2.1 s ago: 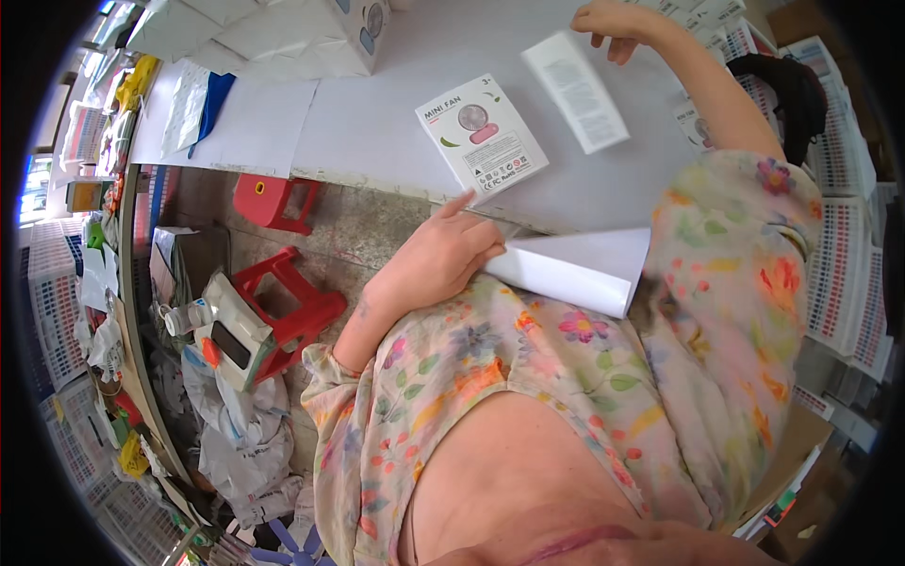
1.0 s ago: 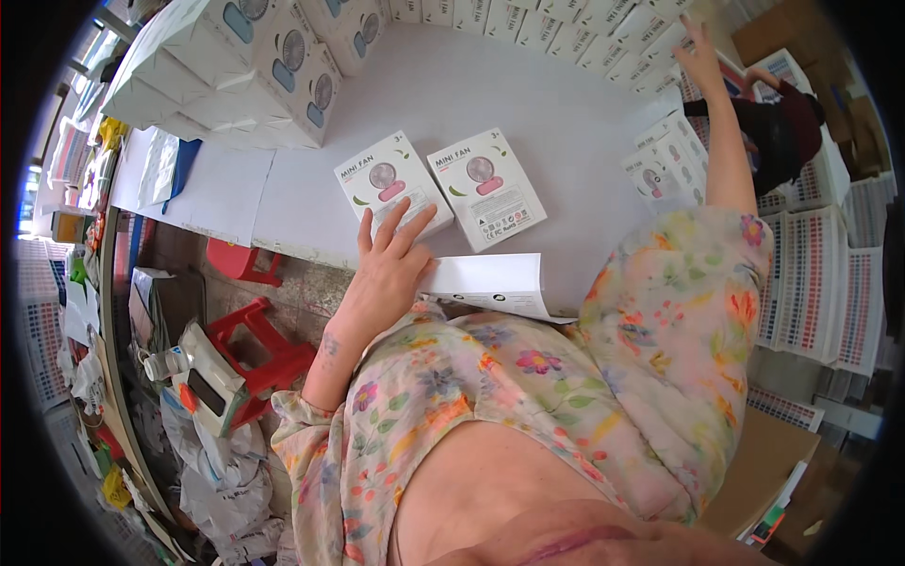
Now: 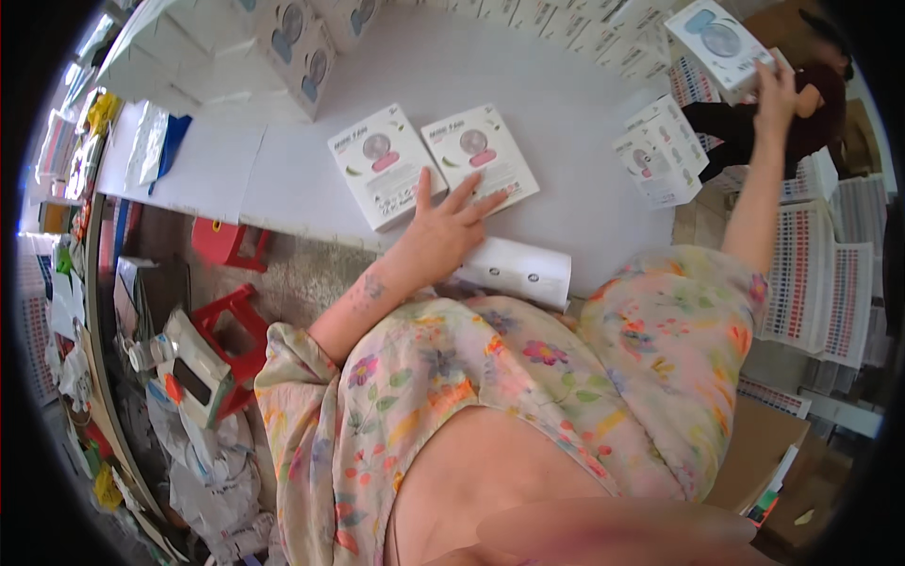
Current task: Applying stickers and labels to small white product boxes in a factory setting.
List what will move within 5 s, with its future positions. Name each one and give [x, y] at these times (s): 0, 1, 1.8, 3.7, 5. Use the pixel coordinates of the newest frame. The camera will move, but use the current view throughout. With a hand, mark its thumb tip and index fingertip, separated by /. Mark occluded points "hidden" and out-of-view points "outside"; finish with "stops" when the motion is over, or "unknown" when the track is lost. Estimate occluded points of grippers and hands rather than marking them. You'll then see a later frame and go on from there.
white mini fan box: [386, 166] [388, 165] [371, 169] [363, 174] [363, 174]
white mini fan box: [479, 158] [473, 155] [459, 154] [446, 157] [446, 157]
white mini fan box: [720, 42] [566, 168] [532, 137] [522, 141] [522, 141]
white sticker sheet: [515, 272] [515, 265] [504, 255] [467, 263] [462, 261]
left hand: [472, 242]/[467, 242] [463, 235]/[463, 235] [446, 229]/[441, 225] [432, 251]/[425, 237] [449, 225]/[442, 222]
right hand: [758, 62]/[765, 54] [576, 190]/[585, 119] [569, 163]/[575, 147] [510, 239]/[506, 222] [524, 214]/[527, 180]

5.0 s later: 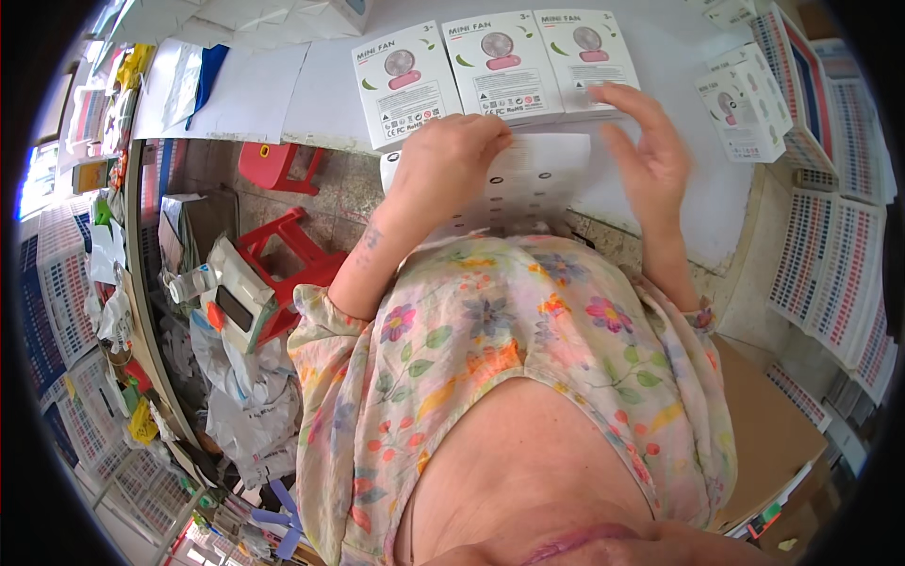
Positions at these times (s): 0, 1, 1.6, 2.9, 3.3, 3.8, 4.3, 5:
white sticker sheet: [518, 181] [532, 187] [602, 192] [596, 183] [593, 182] [592, 190] [572, 189] [568, 178]
small clear printed sticker: hidden [556, 121] [613, 52] [616, 55] [609, 51] stops
left hand: [505, 140]/[497, 138] [515, 135]/[509, 138] [605, 135]/[601, 123] [603, 110]/[600, 101] [604, 110]/[603, 98] [598, 126]/[596, 114] [541, 139]/[543, 125] [534, 120]/[534, 110]
right hand: [590, 134]/[595, 95] [577, 157]/[571, 136] [621, 52]/outside [619, 57]/[613, 1] [630, 55]/outside [623, 28]/outside [542, 47]/[537, 39] [540, 49]/[532, 40]

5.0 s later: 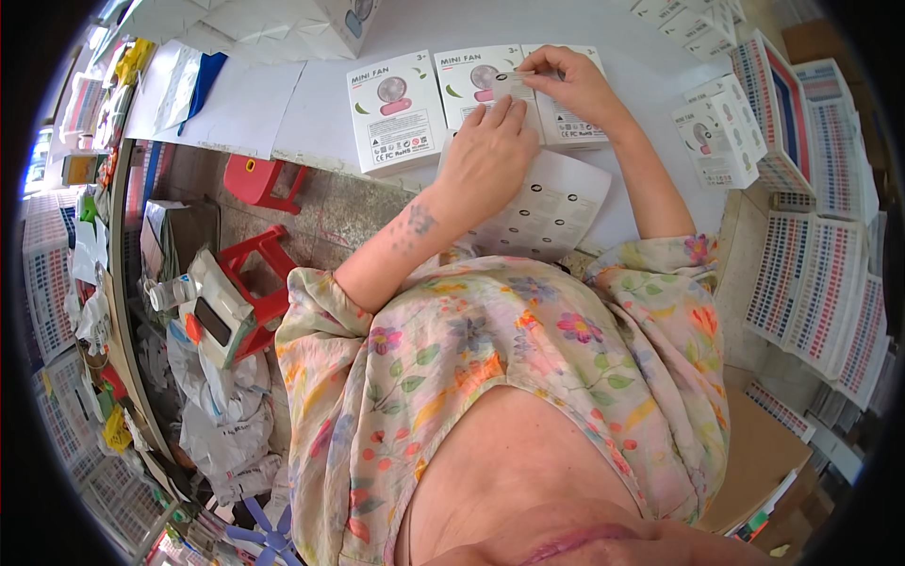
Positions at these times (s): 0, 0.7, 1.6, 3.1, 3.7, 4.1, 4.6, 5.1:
white mini fan box: [568, 99] [568, 99] [568, 99] [568, 99] [568, 99] [568, 99] [564, 93] [606, 90]
white sticker sheet: [549, 207] [528, 203] [493, 190] [474, 209] [478, 206] [477, 208] [471, 208] [482, 218]
small clear printed sticker: hidden hidden [461, 133] [413, 95] [412, 97] [407, 98] [416, 98] [416, 98]
left hand: [518, 151]/[518, 141] [517, 142]/[516, 134] [451, 122]/[444, 127] [439, 156]/[432, 150] [442, 149]/[434, 138] [438, 152]/[434, 140] [405, 165]/[401, 167] [422, 173]/[418, 178]
right hand: [527, 81]/[520, 72] [526, 74]/[537, 29] [492, 127]/[476, 113] [439, 85]/[435, 75] [437, 91]/[435, 80] [424, 79]/[426, 38] [555, 55]/[580, 26] [643, 104]/[639, 86]

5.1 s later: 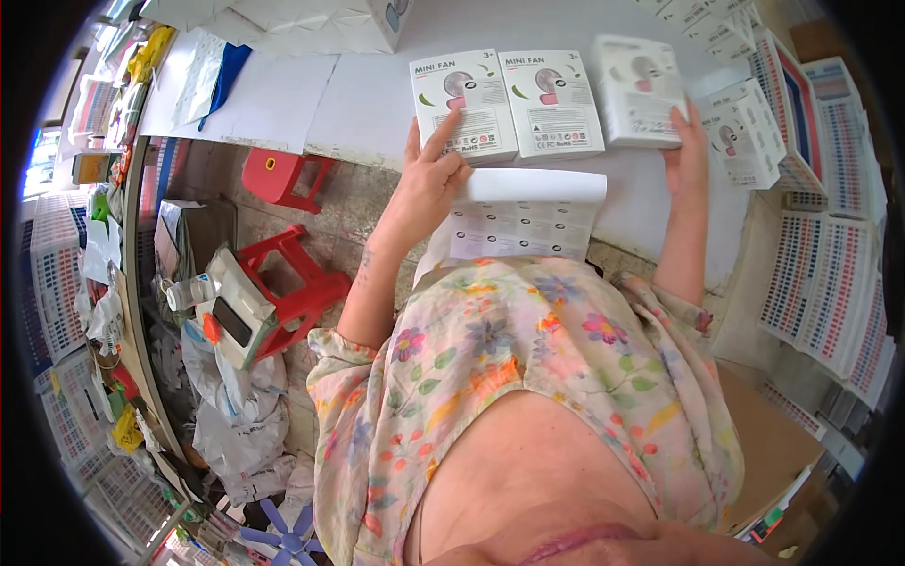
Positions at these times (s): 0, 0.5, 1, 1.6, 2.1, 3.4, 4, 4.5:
white mini fan box: [464, 106] [464, 106] [464, 106] [464, 106] [464, 106] [481, 92] [698, 165] [709, 176]
white mini fan box: [552, 103] [560, 99] [596, 91] [557, 90] [630, 60] [512, 96] [716, 142] [712, 142]
white mini fan box: [641, 92] [479, 94] [480, 93] [478, 91] [478, 91] [422, 75] [661, 181] [681, 205]
white sticker sheet: [523, 215] [536, 231] [542, 224] [541, 222] [533, 217] [507, 215] [676, 308] [669, 311]
left hand: [464, 169]/[459, 173] [482, 184]/[476, 184] [478, 180]/[471, 180] [485, 178]/[477, 177] [468, 193]/[458, 193] [427, 179]/[422, 186] [650, 246]/[643, 259] [665, 255]/[659, 253]
right hand: [673, 107]/[668, 88] [560, 106]/[568, 70] [604, 136]/[611, 92] [568, 114]/[581, 90] [658, 92]/[659, 66] [522, 102]/[509, 78] [729, 164]/[730, 131] [758, 106]/[762, 101]

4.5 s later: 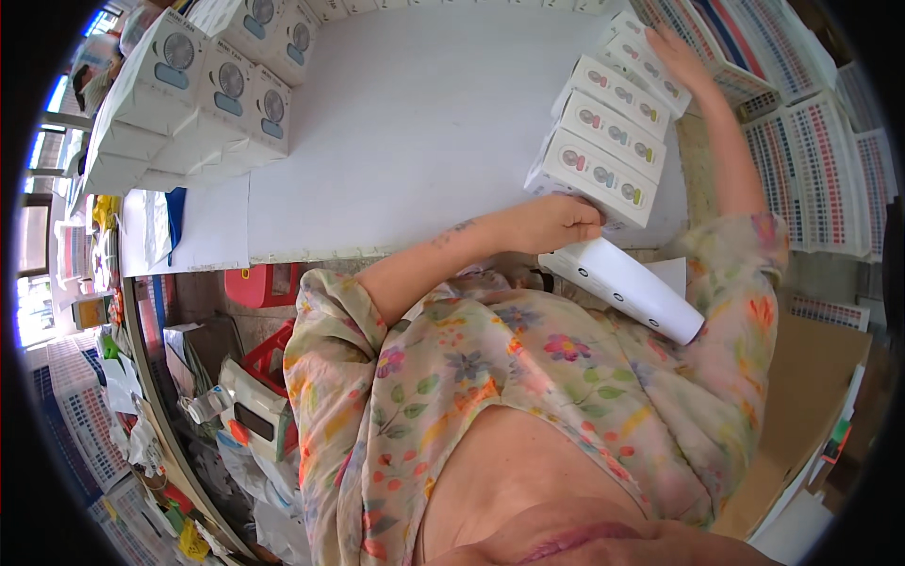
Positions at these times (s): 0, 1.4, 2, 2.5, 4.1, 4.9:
white mini fan box: [611, 134] [611, 120] [632, 101] stops
white mini fan box: [619, 95] [611, 82] [618, 67] [621, 74] stops
white mini fan box: [594, 178] [609, 163] [635, 141] [617, 143] stops
white sticker sheet: [625, 289] [626, 279] [641, 254] [485, 197] [565, 269] [507, 217]
pair of white mini fan boxes: [643, 62] [616, 31] [604, 24] [617, 29] stops
white mini fan box: hidden hidden hidden outside [513, 112] [387, 148]
left hand: [595, 236]/[593, 235] [612, 228]/[609, 222] [643, 205]/[645, 201] [437, 167]/[457, 168] [495, 216]/[488, 216] [445, 198]/[436, 204]
right hand: [645, 34]/[651, 26] [597, 72]/[610, 34] [613, 30]/[622, 7] outside [488, 57]/[500, 70] outside

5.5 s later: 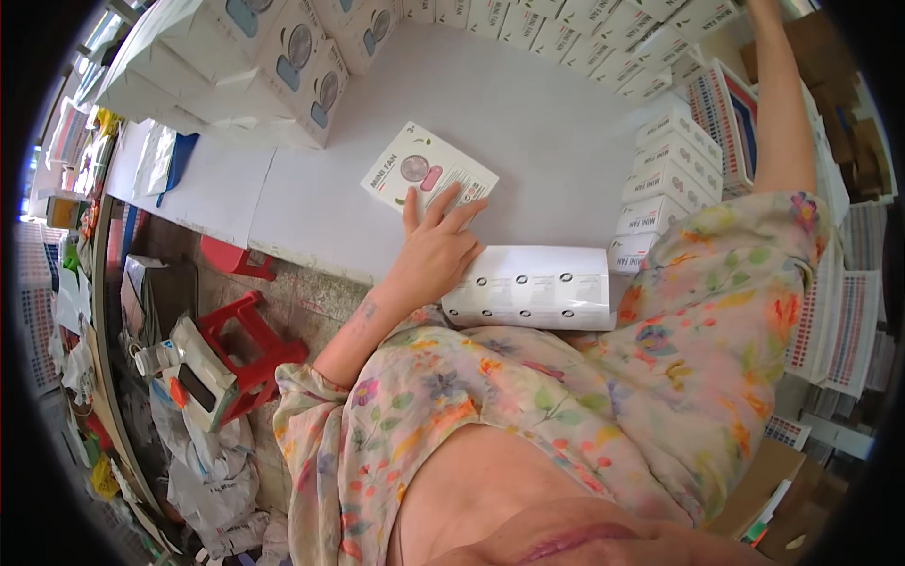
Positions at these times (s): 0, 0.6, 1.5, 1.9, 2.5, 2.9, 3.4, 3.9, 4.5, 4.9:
white sticker sheet: [527, 287] [519, 297] [496, 317] [495, 317] [483, 296] [491, 296] [489, 302] [495, 313] [512, 304] [502, 297]
white mini fan box: [430, 177] [430, 178] [421, 202] [413, 203] [404, 212] stops
white mini fan box: hidden hidden [523, 162] [504, 176] [482, 180] stops
left hand: [475, 250]/[462, 254] [467, 248]/[459, 246] [446, 278]/[435, 277] [440, 280]/[429, 281] [425, 268]/[413, 267] [437, 268]/[435, 262] [447, 265]/[444, 257] [471, 251]/[481, 265] [478, 239]/[485, 267] [487, 256]/[486, 248]

